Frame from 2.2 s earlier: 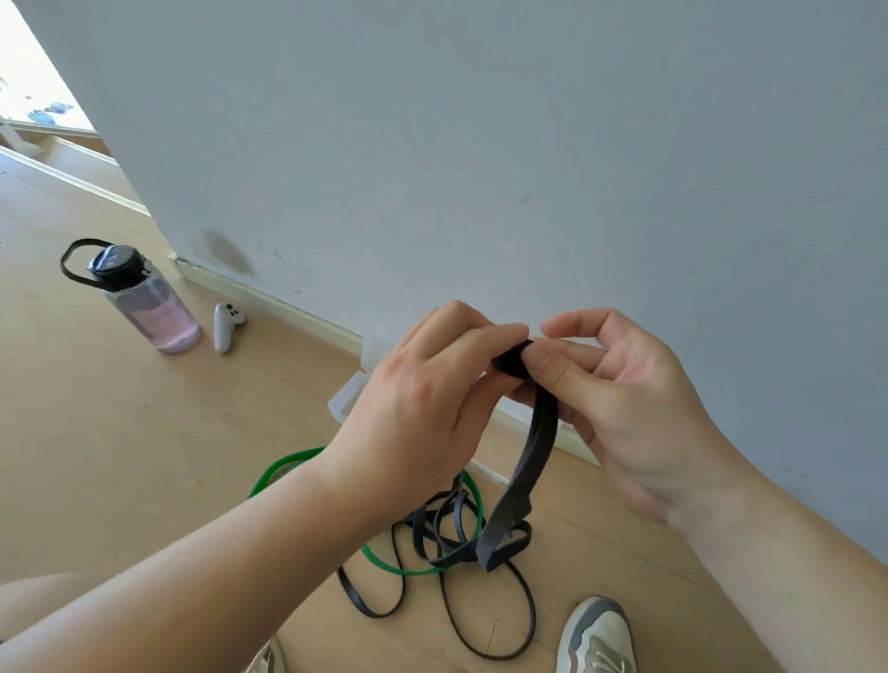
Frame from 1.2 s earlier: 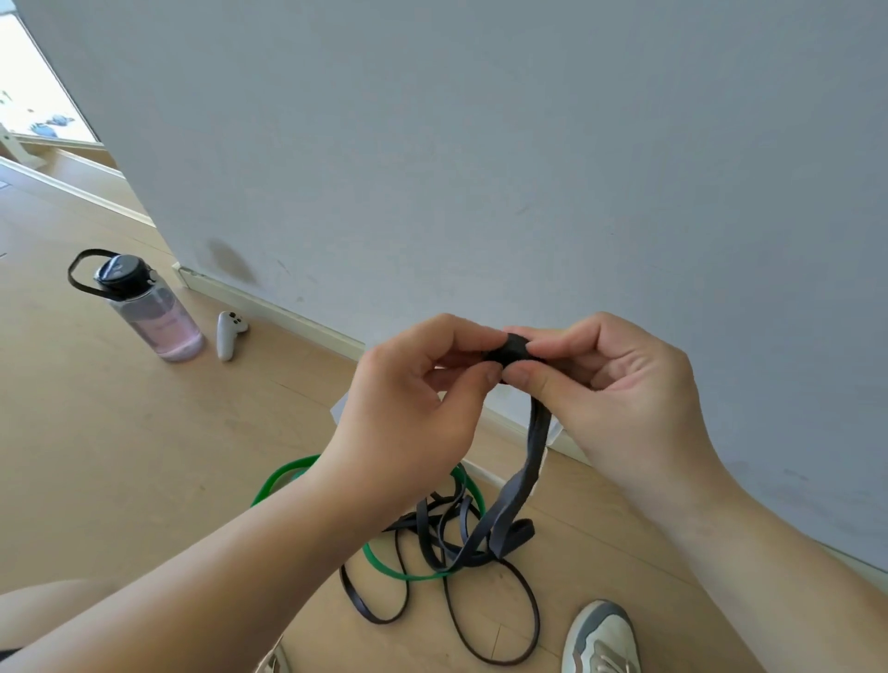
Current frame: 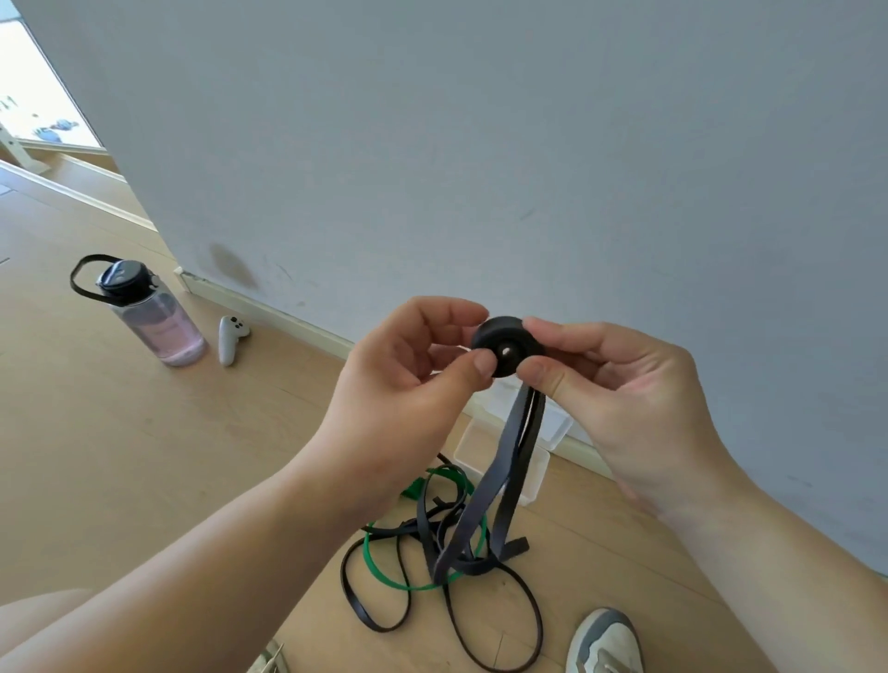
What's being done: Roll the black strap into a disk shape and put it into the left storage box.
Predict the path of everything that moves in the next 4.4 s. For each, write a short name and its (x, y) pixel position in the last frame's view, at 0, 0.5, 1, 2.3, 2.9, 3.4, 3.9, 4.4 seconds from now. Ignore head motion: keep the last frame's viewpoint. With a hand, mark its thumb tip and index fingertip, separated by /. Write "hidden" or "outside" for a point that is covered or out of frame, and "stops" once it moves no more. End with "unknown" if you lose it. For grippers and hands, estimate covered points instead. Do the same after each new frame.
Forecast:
wide black strap: (505, 350) (514, 391) (498, 344) (518, 356) (510, 333) (516, 382) (511, 353) (509, 377)
left hand: (489, 366)/(485, 328) (504, 400)/(514, 351) (493, 366)/(487, 318) (499, 371)/(500, 333) (476, 347)/(481, 328) (482, 372)/(508, 346) (484, 370)/(483, 352) (483, 368)/(513, 339)
right hand: (530, 368)/(531, 326) (532, 385)/(508, 372) (518, 369)/(525, 336) (539, 364)/(531, 336) (536, 357)/(550, 325) (535, 371)/(529, 363) (535, 361)/(542, 336) (526, 366)/(525, 333)

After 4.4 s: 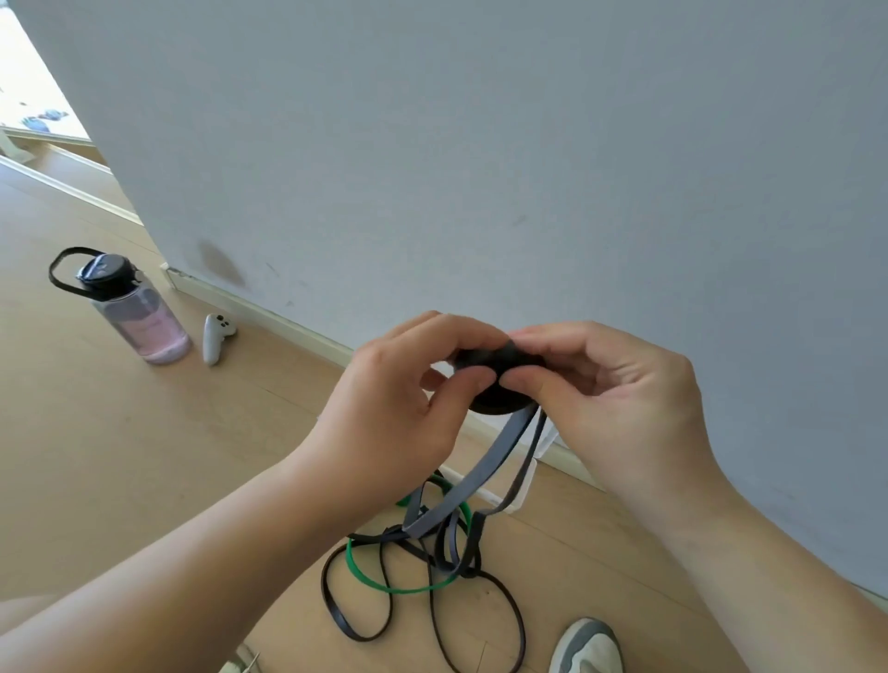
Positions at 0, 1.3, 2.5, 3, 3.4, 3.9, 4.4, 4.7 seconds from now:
wide black strap: (498, 384) (506, 399) (510, 379) (509, 357) (499, 381) (496, 385) (510, 374) (508, 394)
left hand: (473, 374)/(503, 345) (482, 388)/(496, 355) (487, 383)/(484, 352) (476, 366)/(468, 335) (472, 382)/(494, 331) (483, 383)/(499, 345) (484, 375)/(486, 337) (467, 379)/(497, 341)
right hand: (516, 373)/(516, 340) (531, 380)/(513, 354) (535, 370)/(504, 351) (542, 364)/(545, 320) (520, 390)/(524, 356) (524, 386)/(509, 360) (546, 371)/(533, 336) (532, 386)/(520, 358)

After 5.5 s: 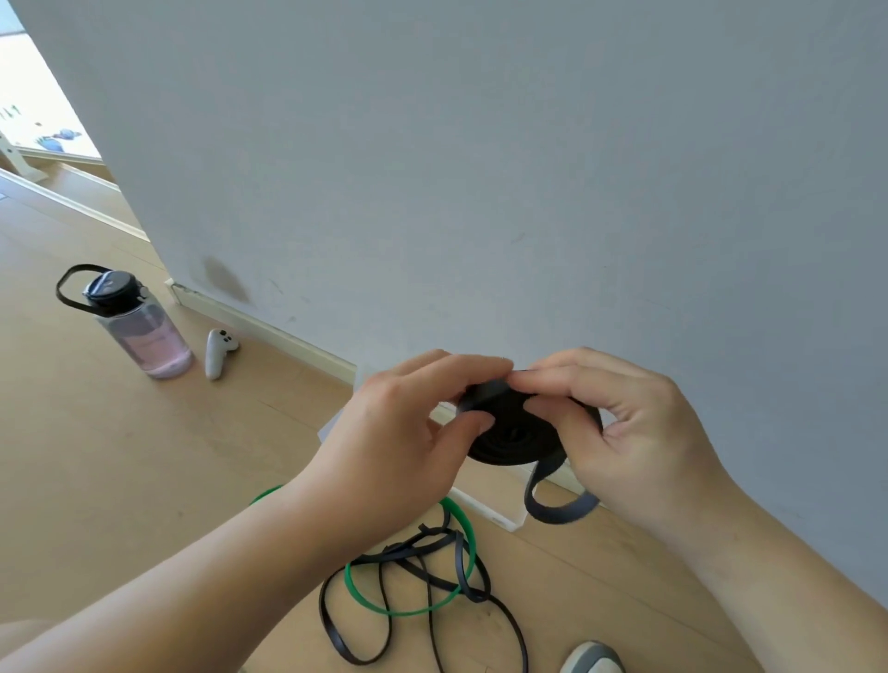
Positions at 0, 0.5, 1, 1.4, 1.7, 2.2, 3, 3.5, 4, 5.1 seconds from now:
wide black strap: (511, 426) (522, 397) (504, 385) (513, 407) (502, 432) (508, 413) (501, 425) (508, 433) (509, 449) (483, 434)
left hand: (475, 416)/(505, 372) (479, 398)/(490, 371) (458, 379)/(475, 339) (479, 391)/(480, 375) (472, 401)/(505, 375) (458, 398)/(502, 372) (455, 399)/(500, 373) (492, 426)/(492, 384) (479, 423)/(527, 387) (460, 421)/(482, 391)
right hand: (540, 399)/(509, 381) (550, 385)/(538, 370) (536, 389)/(541, 347) (543, 386)/(533, 373) (522, 404)/(525, 373) (543, 405)/(539, 372) (543, 425)/(527, 382) (517, 425)/(505, 387) (513, 428)/(538, 396) (595, 404)/(596, 394)

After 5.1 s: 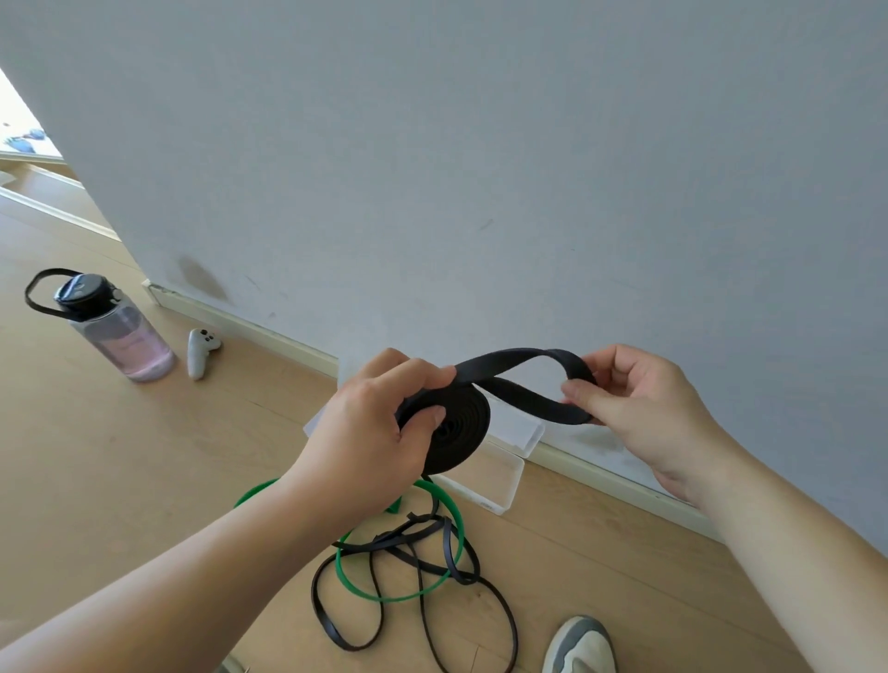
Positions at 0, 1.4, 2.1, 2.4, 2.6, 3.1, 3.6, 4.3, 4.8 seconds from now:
wide black strap: (455, 420) (481, 433) (469, 395) (482, 425) (477, 439) (461, 405) (469, 459) (466, 428) (376, 399)
left hand: (431, 409)/(451, 378) (454, 421)/(481, 393) (442, 377)/(440, 337) (453, 392)/(455, 379) (451, 410)/(476, 369) (422, 372)/(440, 329) (448, 425)/(463, 386) (441, 404)/(453, 381) (356, 365)/(366, 351)
right hand: (566, 386)/(566, 376) (511, 416)/(501, 378) (513, 368)/(512, 341) (493, 388)/(479, 375) (488, 399)/(487, 385) (502, 390)/(515, 366) (472, 425)/(459, 410) (477, 390)/(479, 374) (390, 370)/(397, 355)

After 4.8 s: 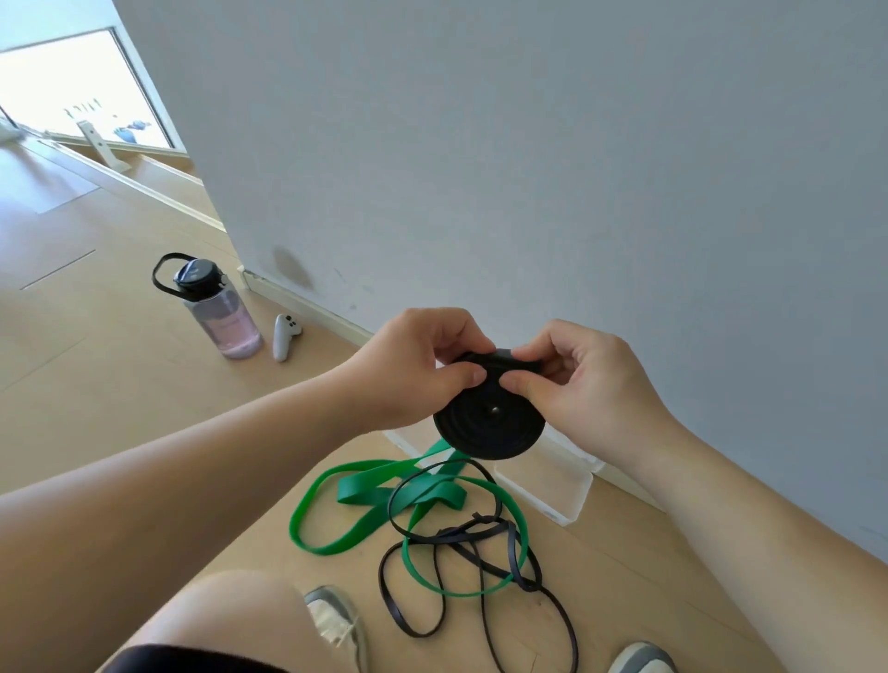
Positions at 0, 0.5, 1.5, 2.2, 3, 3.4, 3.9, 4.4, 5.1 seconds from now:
wide black strap: (490, 407) (445, 400) (422, 421) (409, 439) (422, 447) (424, 452) (424, 451) (427, 452) (427, 459)
small translucent storage box: (413, 437) (413, 437) (397, 396) (396, 407) (412, 421) stops
left hand: (472, 371)/(483, 359) (418, 409)/(416, 402) (400, 432)/(396, 417) (393, 446)/(397, 433) (408, 427)/(415, 418) (409, 439)/(418, 424) (410, 442)/(417, 426) (414, 443)/(419, 423) (416, 457)/(421, 431)
right hand: (505, 380)/(515, 366) (455, 382)/(458, 379) (431, 407)/(435, 404) (417, 422)/(416, 419) (429, 418)/(427, 420) (431, 429)/(426, 437) (431, 435)/(430, 432) (433, 431)/(431, 438) (436, 450)/(433, 437)

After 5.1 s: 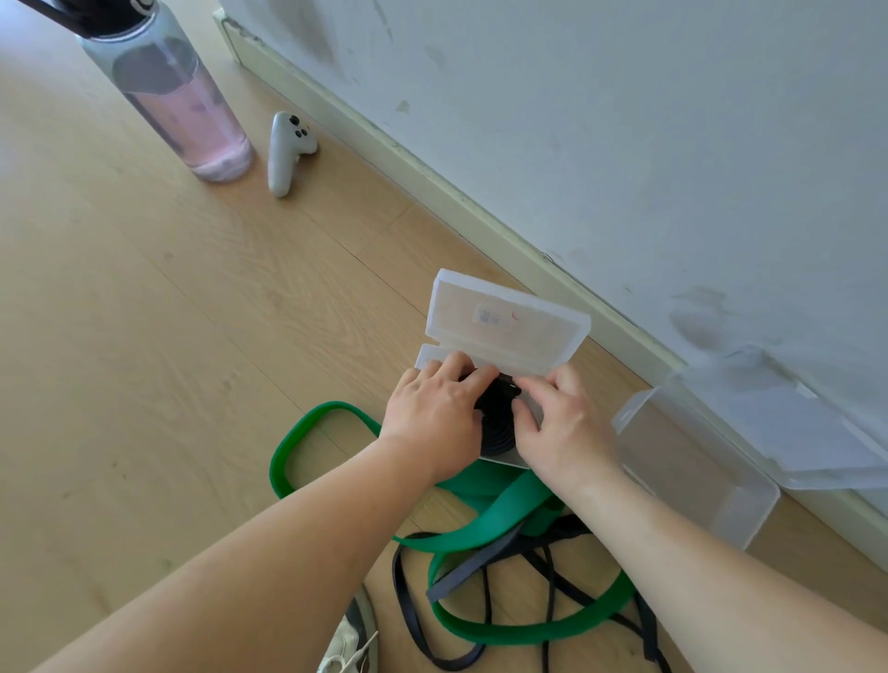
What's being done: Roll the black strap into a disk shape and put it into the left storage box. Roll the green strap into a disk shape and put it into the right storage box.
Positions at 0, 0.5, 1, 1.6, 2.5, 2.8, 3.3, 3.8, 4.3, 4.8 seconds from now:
wide black strap: (497, 413) (491, 413) (491, 411) (500, 410) (490, 411) (487, 407) (478, 400) stops
green strap: (497, 500) (497, 500) (497, 500) (497, 500) (497, 500) (497, 500) (504, 550) (452, 524) (462, 625) hidden
left hand: (479, 404)/(493, 361) (470, 426)/(483, 376) (480, 420)/(485, 359) (490, 415)/(491, 355) (460, 411)/(479, 381) (463, 409)/(483, 365) (504, 496)/(506, 480) (418, 517)/(426, 484) (469, 465)/(460, 450) unknown
right hand: (515, 400)/(511, 375) (502, 414)/(507, 367) (500, 441)/(504, 374) (499, 429)/(517, 369) (497, 432)/(510, 362) (495, 422)/(504, 353) (534, 465)/(550, 463) (515, 477)/(510, 460) (487, 437)/(499, 429) unknown

